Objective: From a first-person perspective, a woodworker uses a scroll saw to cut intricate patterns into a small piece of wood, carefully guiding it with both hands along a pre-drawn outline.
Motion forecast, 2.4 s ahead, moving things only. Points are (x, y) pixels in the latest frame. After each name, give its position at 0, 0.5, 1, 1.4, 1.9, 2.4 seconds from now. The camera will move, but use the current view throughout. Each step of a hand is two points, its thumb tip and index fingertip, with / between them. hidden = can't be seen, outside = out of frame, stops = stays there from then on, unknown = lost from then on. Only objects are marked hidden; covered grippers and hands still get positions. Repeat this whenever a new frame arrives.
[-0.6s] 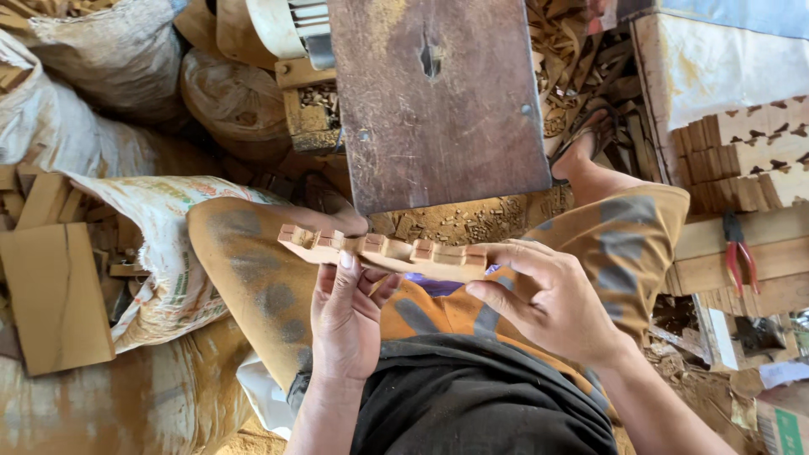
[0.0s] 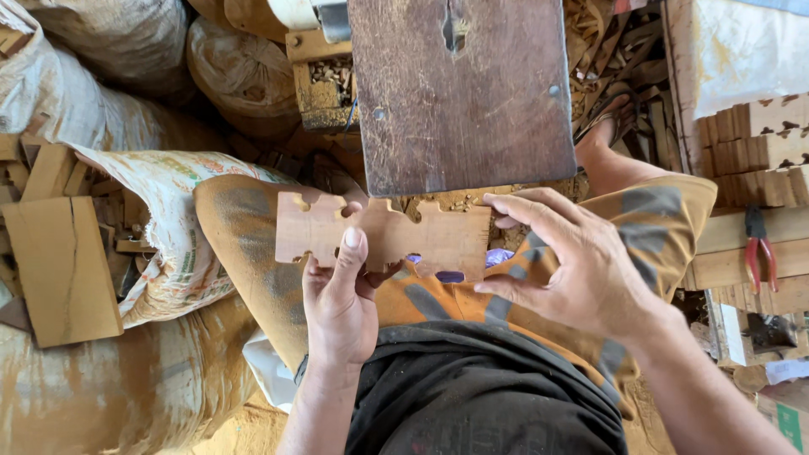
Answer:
notched wooden piece: (383, 236) (375, 242) (382, 286) (382, 281) (375, 284) (368, 271)
left hand: (354, 237)/(351, 211) (350, 249)/(331, 212) (357, 306)/(344, 261) (360, 306)/(342, 266) (367, 306)/(333, 266) (346, 292)/(333, 245)
right hand: (475, 289)/(491, 196) (469, 289)/(474, 205) (487, 305)/(493, 254) (476, 304)/(501, 243) (460, 314)/(493, 230) (480, 344)/(485, 228)

